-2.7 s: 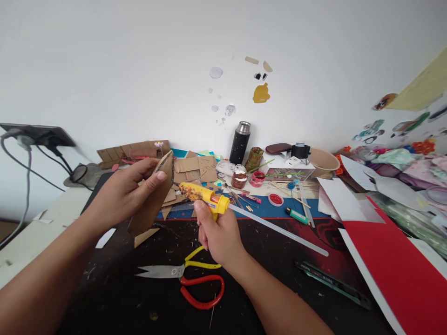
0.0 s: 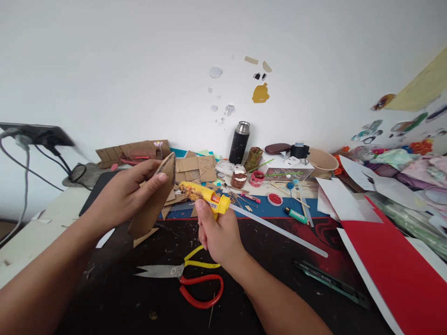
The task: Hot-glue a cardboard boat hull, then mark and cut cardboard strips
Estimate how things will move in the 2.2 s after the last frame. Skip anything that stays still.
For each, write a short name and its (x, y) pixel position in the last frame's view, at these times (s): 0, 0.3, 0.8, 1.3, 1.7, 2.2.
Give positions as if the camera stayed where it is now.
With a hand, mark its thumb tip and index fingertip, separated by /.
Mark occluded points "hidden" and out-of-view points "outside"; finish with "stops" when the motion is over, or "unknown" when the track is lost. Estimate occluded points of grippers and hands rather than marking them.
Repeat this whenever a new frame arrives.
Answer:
left hand: (167, 174)/(164, 180) (166, 174)/(165, 178) (169, 175)/(167, 178) (170, 175)/(172, 174) stops

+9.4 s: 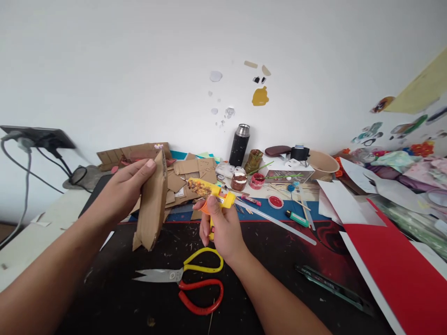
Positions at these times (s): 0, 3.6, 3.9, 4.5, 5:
yellow hot glue gun: (215, 194) hidden (208, 199) stops
left hand: (157, 161)/(166, 165) (166, 170)/(171, 168) (165, 170)/(171, 167) (165, 170)/(170, 172) (166, 170)/(170, 173)

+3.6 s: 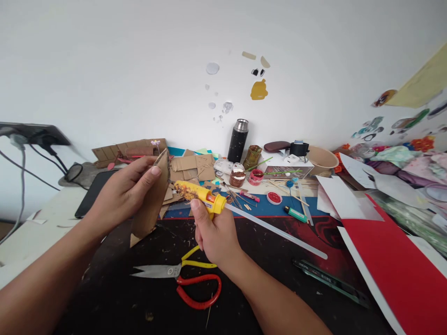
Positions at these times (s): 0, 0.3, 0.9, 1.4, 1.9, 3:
yellow hot glue gun: hidden (204, 195) (205, 194) (205, 193) (206, 193) (218, 184)

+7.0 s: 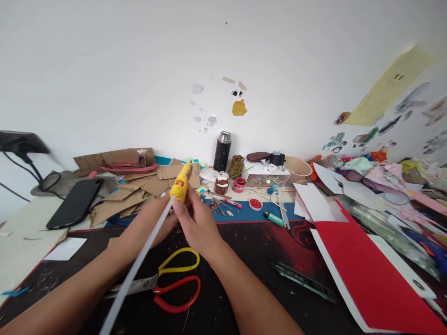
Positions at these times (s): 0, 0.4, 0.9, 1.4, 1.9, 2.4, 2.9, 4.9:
yellow hot glue gun: (182, 181) (160, 162) (179, 180) (183, 184) (185, 185) (186, 187) (185, 181) hidden
left hand: (185, 208)/(186, 209) (152, 180)/(152, 177) (156, 182)/(161, 181) (160, 183)/(164, 184) (160, 185)/(164, 188) (161, 188)/(165, 194) (166, 189)/(167, 189) unknown
right hand: (171, 200)/(172, 187) (183, 190)/(176, 196) (185, 188)/(184, 200) (181, 192)/(186, 202) (184, 195)/(192, 204) (184, 196)/(195, 206) (188, 184)/(186, 201) (182, 190)/(176, 202)

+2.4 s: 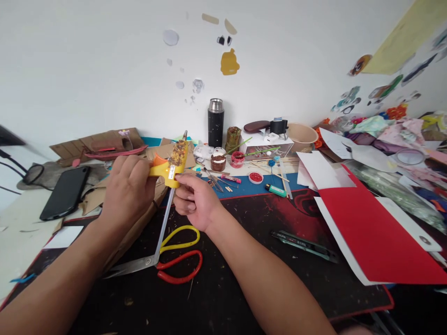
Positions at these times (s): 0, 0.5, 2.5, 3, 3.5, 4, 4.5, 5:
yellow hot glue gun: (175, 166) (172, 159) hidden (192, 164) (189, 166) (193, 165) (185, 171) (173, 176)
cardboard boat hull: (140, 226) (140, 226) (140, 226) (140, 226) (140, 226) (140, 226) (132, 222) (112, 189)
right hand: (171, 174)/(186, 185) (172, 161)/(175, 180) (164, 168)/(165, 183) (175, 165)/(175, 176) (173, 167)/(173, 174) (181, 162)/(175, 175) (173, 167)/(168, 183) (156, 178)/(159, 196)

